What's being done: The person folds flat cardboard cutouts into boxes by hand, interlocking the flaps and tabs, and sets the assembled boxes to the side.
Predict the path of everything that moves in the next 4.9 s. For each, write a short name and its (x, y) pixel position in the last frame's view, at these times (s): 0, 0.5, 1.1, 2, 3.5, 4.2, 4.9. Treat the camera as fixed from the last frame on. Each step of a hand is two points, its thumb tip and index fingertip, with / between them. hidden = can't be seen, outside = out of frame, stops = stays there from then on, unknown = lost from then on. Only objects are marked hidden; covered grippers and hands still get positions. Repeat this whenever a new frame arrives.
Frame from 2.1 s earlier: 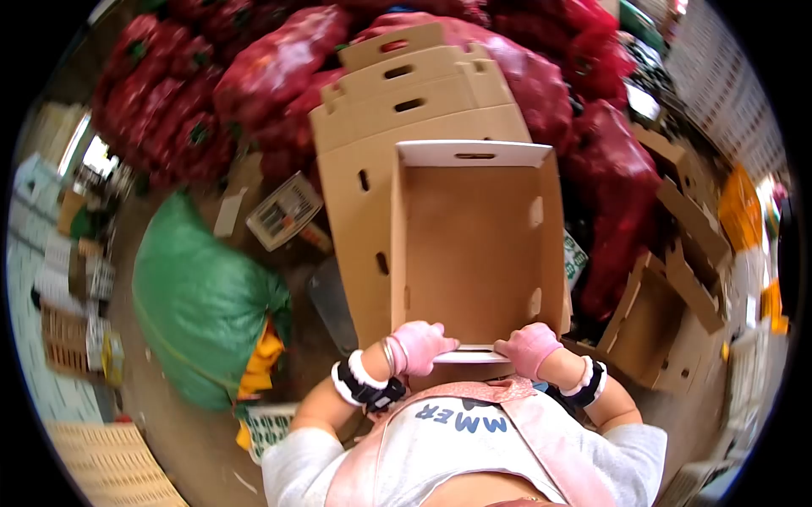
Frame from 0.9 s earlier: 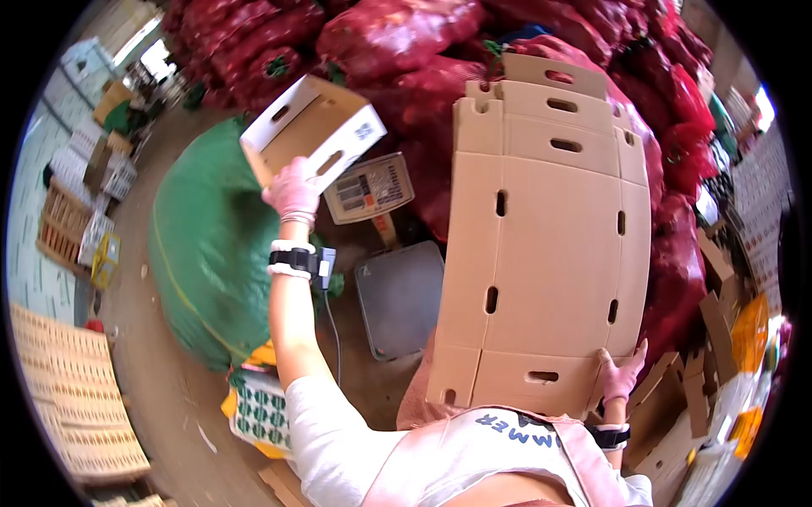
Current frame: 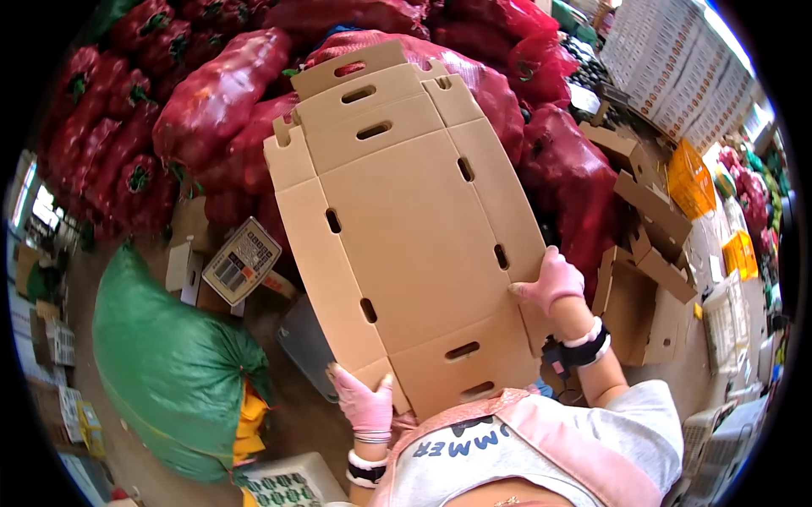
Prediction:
white and brown cardboard box: (412, 251) (434, 257) (439, 276) (419, 267) (452, 312) (451, 331) (273, 180)
left hand: (386, 377)/(330, 365) (419, 417)/(432, 363) (390, 428)/(389, 421) (413, 409)/(409, 397) (351, 229)/(365, 223) (386, 295)/(374, 249) (202, 283)/(191, 276)
right hand: (519, 291)/(553, 259) (532, 353)/(503, 317) (546, 375)/(541, 371) (496, 389)/(488, 378) (508, 202)/(498, 192) (502, 256)/(478, 200) (568, 135)/(558, 122)

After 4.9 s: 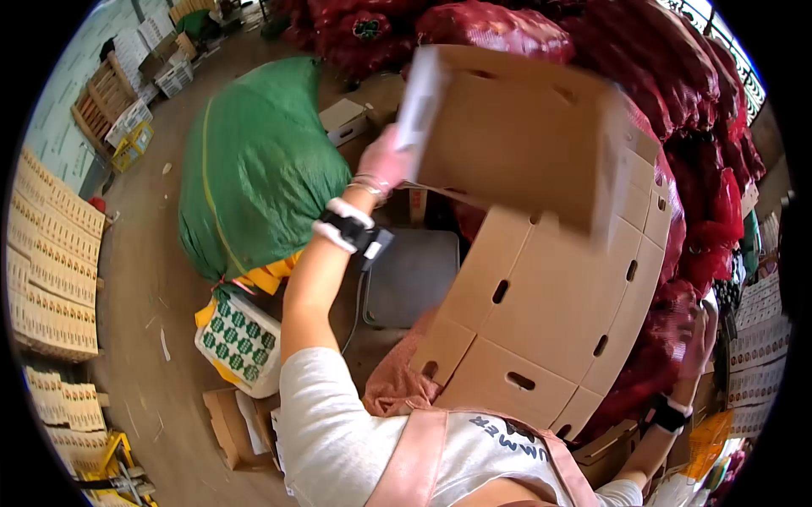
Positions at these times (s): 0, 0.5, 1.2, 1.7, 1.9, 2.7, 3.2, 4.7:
white and brown cardboard box: (514, 139) (390, 121) stops
white and brown cardboard box: (558, 298) (558, 298) (558, 296) (529, 324) (532, 319) (514, 334) (523, 326) (455, 91)
left hand: (414, 144)/(407, 130) (429, 171)/(412, 160) (471, 388)/(518, 361) (434, 399)/(447, 397) (463, 376)/(463, 364) (451, 431)/(453, 423) (531, 200)/(533, 203) (381, 142)/(374, 145)
right hand: (703, 311)/(703, 298) (639, 368)/(650, 359) (560, 428)/(565, 397) (555, 456)/(557, 444) (554, 435)/(553, 432) (496, 448)/(489, 434) (635, 302)/(634, 284) (701, 333)/(701, 323)

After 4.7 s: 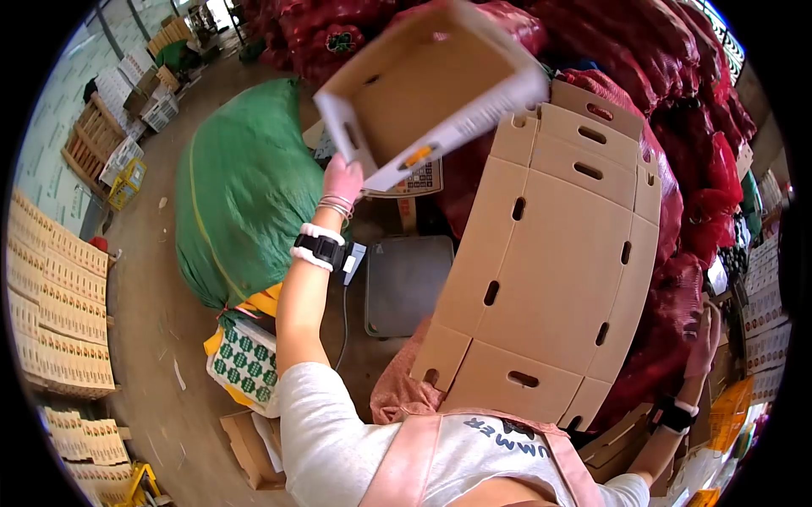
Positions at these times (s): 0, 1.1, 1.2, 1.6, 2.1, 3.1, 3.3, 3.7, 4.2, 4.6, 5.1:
white and brown cardboard box: (425, 95) (345, 141) stops
white and brown cardboard box: (558, 266) (549, 286) (550, 284) (572, 281) (570, 298) (525, 332) (525, 337) (532, 328) (544, 328) (545, 328) (535, 341)
left hand: (357, 157)/(351, 161) (462, 396)/(496, 372) (444, 344)/(467, 333) (460, 251)/(434, 242) (445, 283)/(432, 287) (451, 416)/(463, 404) (452, 427)/(464, 418) (523, 203)/(528, 202) (555, 218)/(555, 217) (547, 240)/(557, 218) (526, 283)/(552, 244)
right hand: (707, 311)/(706, 299) (569, 423)/(571, 394) (593, 397)/(604, 379) (661, 379)/(666, 361) (637, 396)/(644, 392) (526, 457)/(513, 431) (512, 454)/(502, 438) (639, 290)/(649, 270) (641, 293)/(644, 288) (640, 294)/(648, 276) (625, 326)/(637, 278)

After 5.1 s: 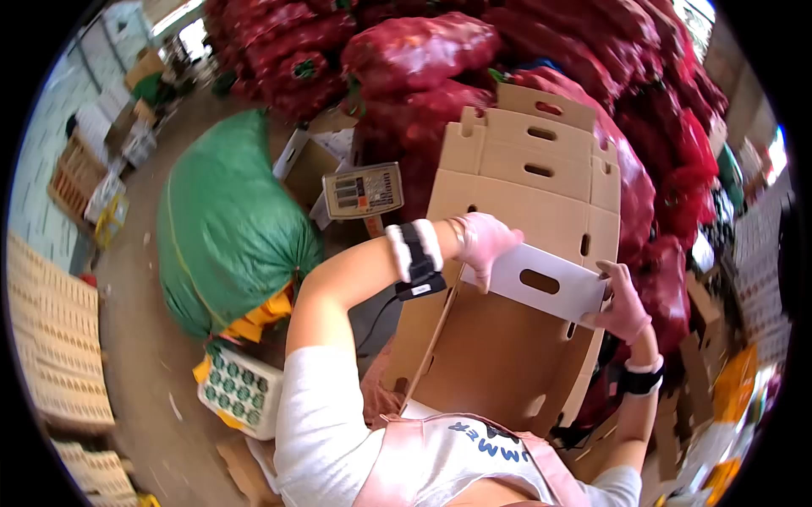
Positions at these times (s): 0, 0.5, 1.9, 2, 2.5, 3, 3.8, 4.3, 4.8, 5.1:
white and brown cardboard box: (501, 342) (508, 276) (311, 160) stops
white and brown cardboard box: (527, 215) (527, 215) (518, 285) (529, 286) (520, 315) (522, 312) (529, 327) (529, 305) (505, 335) (504, 340)
left hand: (480, 286)/(505, 245) (425, 192)/(432, 180) (392, 328)/(398, 316) (385, 329)/(395, 311) (387, 348)/(373, 309) (419, 356)/(417, 328) (446, 375)/(476, 335) (467, 227)/(479, 231) (481, 217)/(495, 229) (478, 259)/(490, 244)
right hand: (593, 317)/(599, 267) (647, 240)/(650, 216) (571, 392)/(578, 381) (603, 360)/(611, 363) (561, 439)/(570, 433) (537, 424)/(539, 415) (544, 372)/(553, 354) (605, 296)/(615, 275) (597, 290)/(595, 280) (609, 292)/(595, 278)

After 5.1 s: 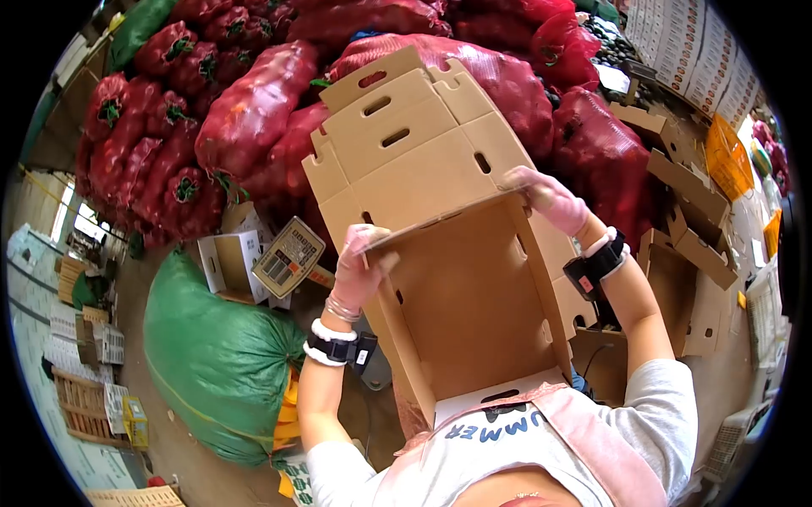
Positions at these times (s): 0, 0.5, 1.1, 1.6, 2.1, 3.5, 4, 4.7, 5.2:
white and brown cardboard box: (463, 304) (475, 307) (213, 204) (215, 272) stops
white and brown cardboard box: (412, 177) (412, 177) (412, 177) (447, 231) (436, 244) (451, 290) (460, 287) (459, 306) (477, 300)
left hand: (391, 255)/(387, 236) (395, 229)/(398, 219) (227, 283)/(225, 285) (424, 342)/(374, 325) (378, 352)/(379, 328) (439, 404)/(451, 374) (383, 239)/(373, 204) (388, 228)/(384, 213) (407, 229)/(412, 213)
right hand: (526, 191)/(505, 188) (499, 198)/(494, 188) (573, 148)/(568, 138) (554, 282)/(575, 248) (567, 278)/(562, 267) (534, 325)/(515, 309) (525, 183)/(510, 161) (526, 189)/(512, 171) (508, 200)/(502, 179)

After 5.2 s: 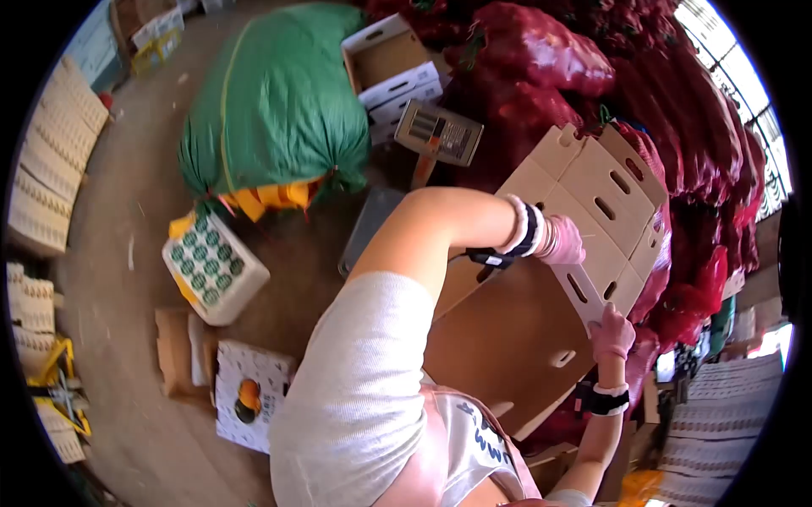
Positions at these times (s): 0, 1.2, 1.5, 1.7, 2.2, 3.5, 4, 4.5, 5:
white and brown cardboard box: (507, 336) (507, 334) (543, 307) (524, 150) (696, 322) stops
white and brown cardboard box: (590, 222) (590, 222) (590, 222) (590, 222) (550, 283) (571, 342) (554, 313) (560, 284) (560, 340)
left hand: (552, 251)/(565, 249) (399, 296)/(390, 258) (415, 310)/(413, 302) (366, 228)/(364, 209) (454, 303)/(437, 245) (441, 313)/(447, 299) (427, 317)/(431, 297) (432, 332)/(474, 313) (461, 340)/(495, 332)
right hand: (594, 323)/(608, 312) (598, 316)/(598, 309) (648, 314)/(650, 304) (668, 353)/(673, 344) (546, 384)/(588, 384) (564, 469)/(575, 449) (500, 425)/(510, 408) (494, 383)/(506, 367) (496, 411)/(505, 387)

